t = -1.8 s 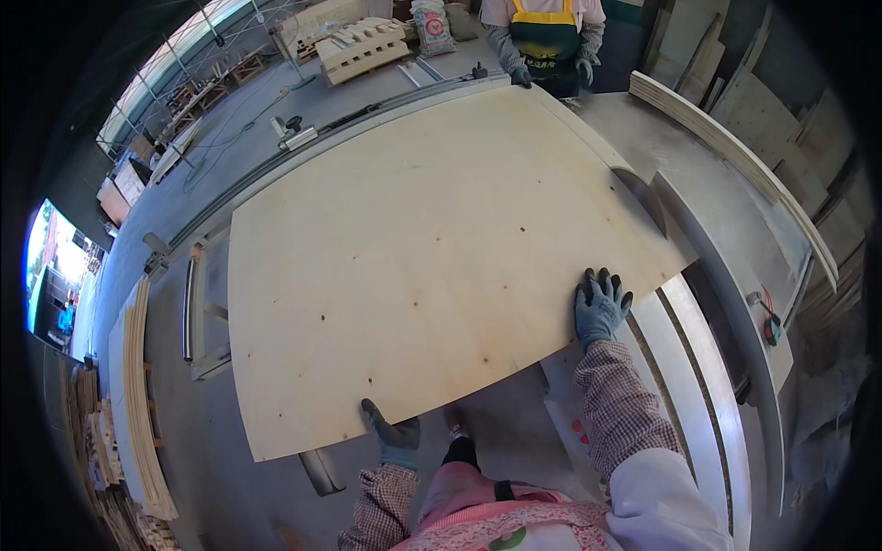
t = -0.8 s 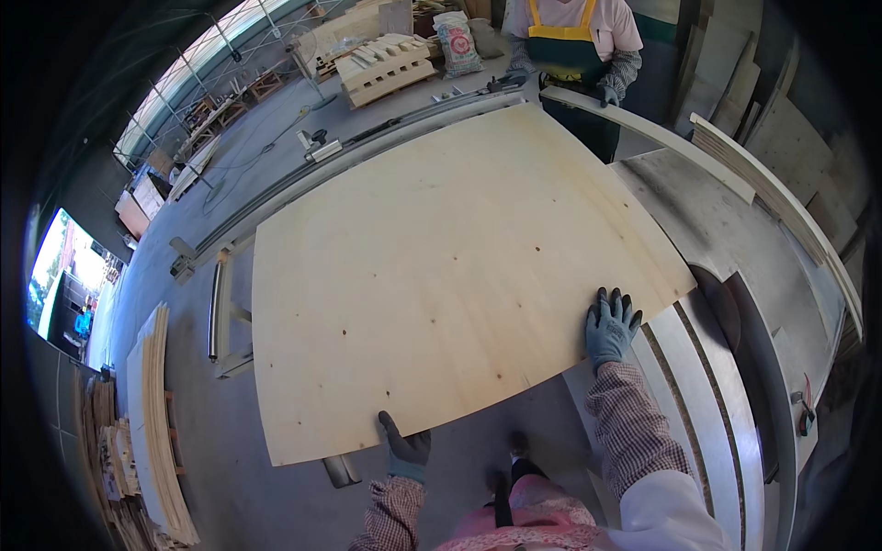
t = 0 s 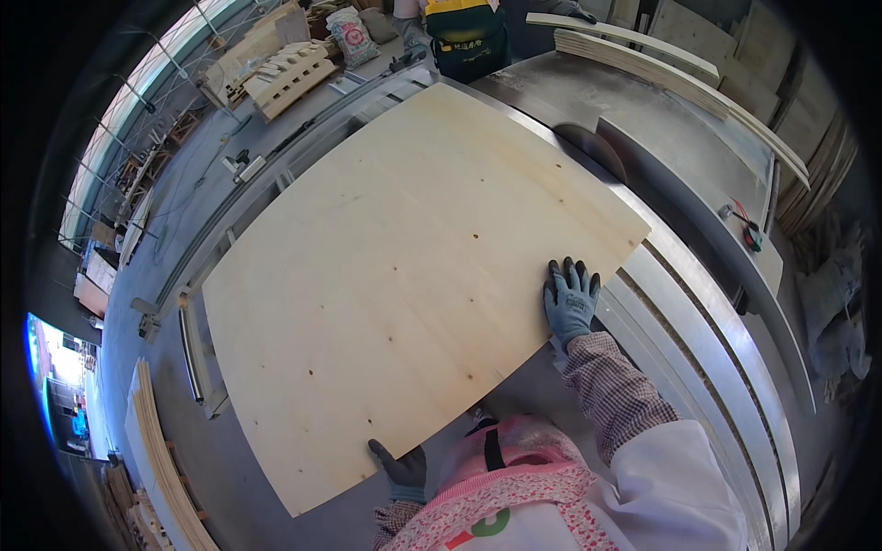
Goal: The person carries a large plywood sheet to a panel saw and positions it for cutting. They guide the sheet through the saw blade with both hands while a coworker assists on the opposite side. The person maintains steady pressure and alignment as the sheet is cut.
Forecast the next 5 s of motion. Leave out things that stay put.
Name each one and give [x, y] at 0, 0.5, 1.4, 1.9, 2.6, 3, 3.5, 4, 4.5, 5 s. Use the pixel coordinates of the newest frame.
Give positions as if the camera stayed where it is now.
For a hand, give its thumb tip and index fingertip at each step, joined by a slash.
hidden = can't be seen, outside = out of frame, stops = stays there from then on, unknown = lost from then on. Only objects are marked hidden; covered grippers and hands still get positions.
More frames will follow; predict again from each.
large plywood sheet: [420, 275] [406, 264] [384, 271] [397, 251] [408, 217] [406, 218] [387, 232] [381, 242] [398, 238] [403, 244]
left hand: [372, 443]/[385, 422] [357, 451]/[372, 428] [348, 462]/[367, 430] unknown
right hand: [548, 288]/[555, 263] [543, 288]/[549, 265] [558, 292]/[559, 268] [573, 272]/[573, 249] [548, 265]/[546, 244] [540, 260]/[540, 243] [539, 253]/[539, 234] [541, 250]/[542, 230] [533, 252]/[537, 235] [535, 256]/[538, 236]

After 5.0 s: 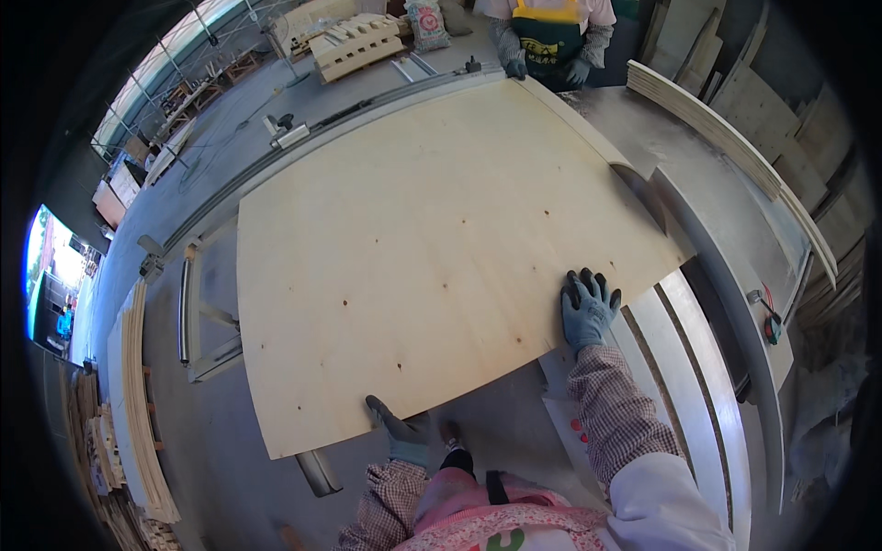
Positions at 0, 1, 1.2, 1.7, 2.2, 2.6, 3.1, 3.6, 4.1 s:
large plywood sheet: [441, 248] [423, 263] [416, 282] [416, 295] [408, 303] [442, 289] [432, 284] [434, 273] [447, 266]
left hand: [368, 398]/[385, 375] [380, 412]/[399, 392] [376, 432]/[395, 414] [391, 444]/[409, 429] [393, 459]/[413, 441] [376, 465]/[399, 440] [367, 462]/[389, 441] [369, 428]/[390, 412] [377, 422]/[397, 405]
right hand: [566, 293]/[574, 274] [566, 309]/[572, 292] [559, 333]/[567, 311] [570, 342]/[578, 321] [581, 353]/[587, 330] [578, 349]/[584, 328] [580, 354]/[584, 333] [579, 357]/[580, 341] [590, 353]/[593, 333]

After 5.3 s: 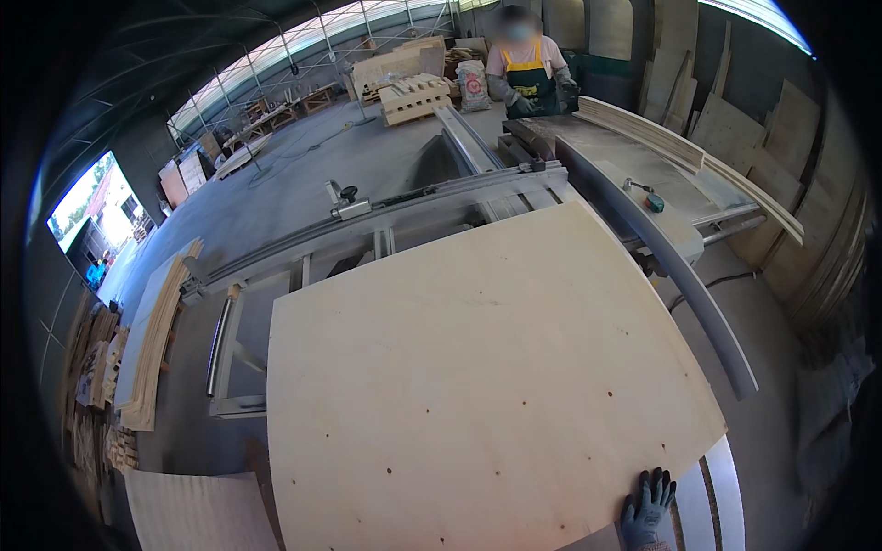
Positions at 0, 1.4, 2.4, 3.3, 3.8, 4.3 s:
large plywood sheet: [482, 388] [504, 344] [494, 347] stops
long gray metal bar: hidden hidden [291, 334] [299, 350] [294, 364] [295, 360]
left hand: [383, 517]/[406, 505] [387, 493]/[411, 484] [305, 465]/[307, 458] [316, 461]/[308, 447] [315, 459]/[309, 450] [313, 467]/[323, 470]
right hand: [632, 499]/[648, 473] [636, 509]/[661, 481] [572, 466]/[556, 458] [582, 459]/[570, 455] [578, 469]/[575, 483] [592, 467]/[593, 427]

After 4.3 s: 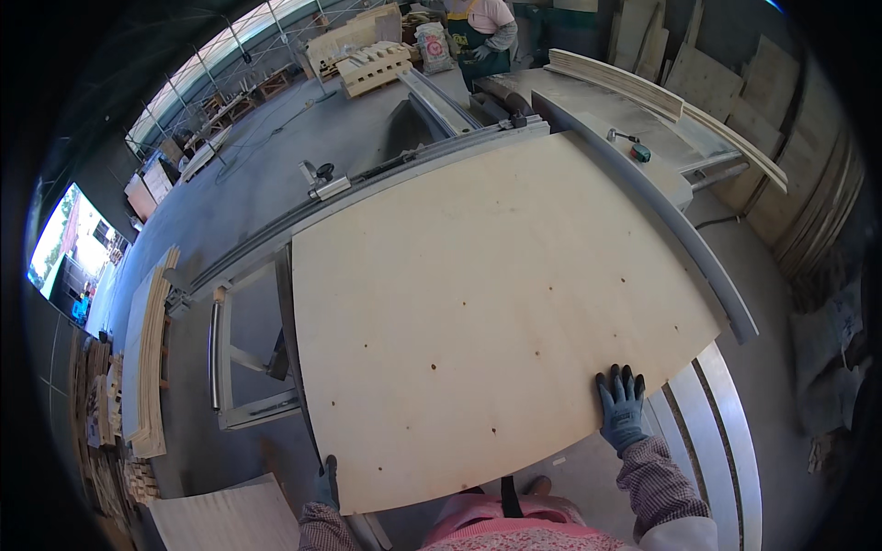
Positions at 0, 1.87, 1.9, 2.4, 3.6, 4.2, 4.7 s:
large plywood sheet: [493, 306] [497, 324] [498, 323] [497, 325] [488, 335] [487, 336] [473, 345]
left hand: [330, 458]/[340, 459] [333, 455]/[326, 451] [332, 455]/[325, 451] [327, 455]/[319, 453] [330, 453]/[322, 448] [334, 450]/[328, 447] [323, 457]/[327, 461]
right hand: [605, 417]/[602, 377] [611, 401]/[595, 372] [610, 401]/[594, 372] [604, 400]/[591, 375] [614, 403]/[593, 371] [611, 400]/[594, 374] [601, 419]/[588, 390]

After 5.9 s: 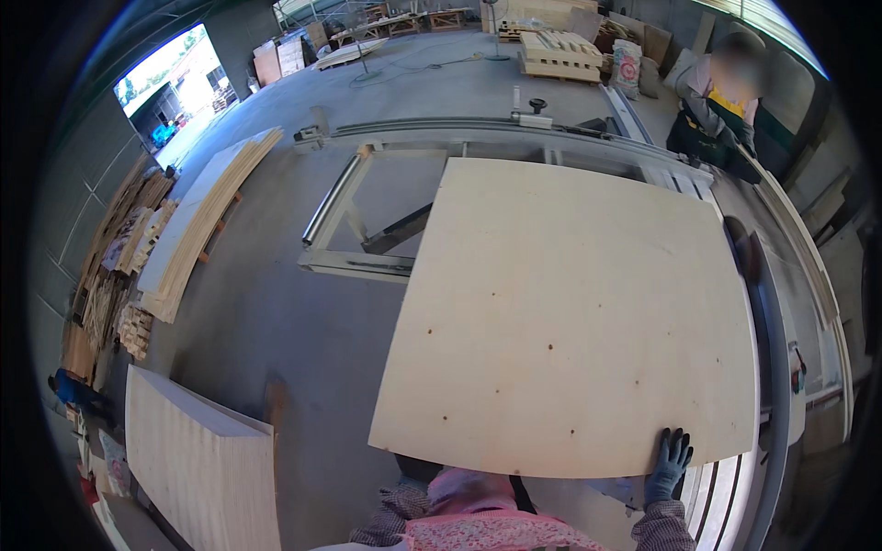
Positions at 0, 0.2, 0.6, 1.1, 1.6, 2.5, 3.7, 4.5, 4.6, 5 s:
large plywood sheet: [579, 314] [581, 318] [580, 321] [582, 326] [599, 321] [618, 304] [619, 310] [637, 313] stops
long gray metal bar: hidden hidden hidden [345, 279] [351, 260] stops
left hand: [443, 447]/[424, 423] [435, 446]/[420, 423] [414, 449]/[401, 425] [271, 403]/[306, 407] [383, 382]/[382, 388] [428, 391]/[422, 387] [435, 373]/[426, 368] [449, 371]/[446, 369] stops
right hand: [661, 459]/[667, 429] [653, 465]/[662, 427] [653, 467]/[659, 434] [652, 475]/[663, 436] [641, 478]/[662, 442] [690, 454]/[706, 429] unknown

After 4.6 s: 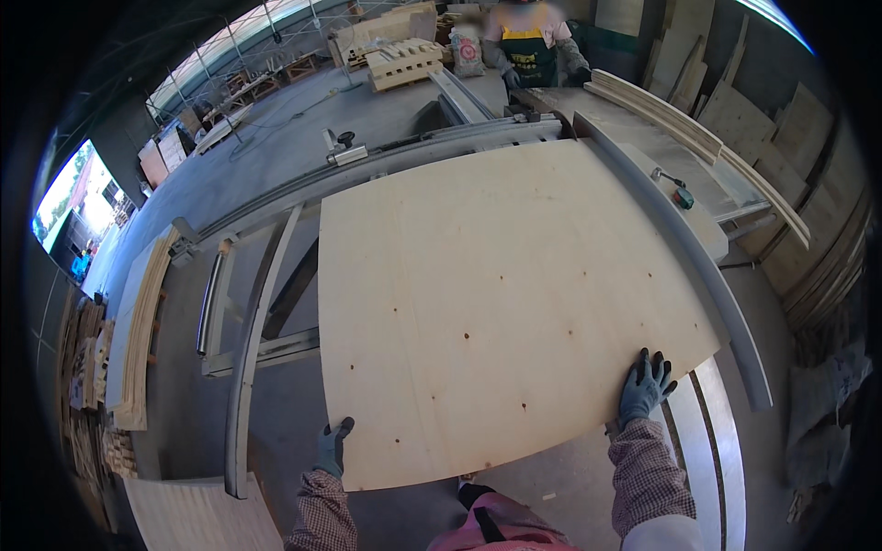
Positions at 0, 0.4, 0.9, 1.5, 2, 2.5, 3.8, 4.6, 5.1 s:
large plywood sheet: [510, 299] [509, 299] [512, 305] [513, 302] [520, 303] [517, 308] [511, 309] [508, 310] [500, 314]

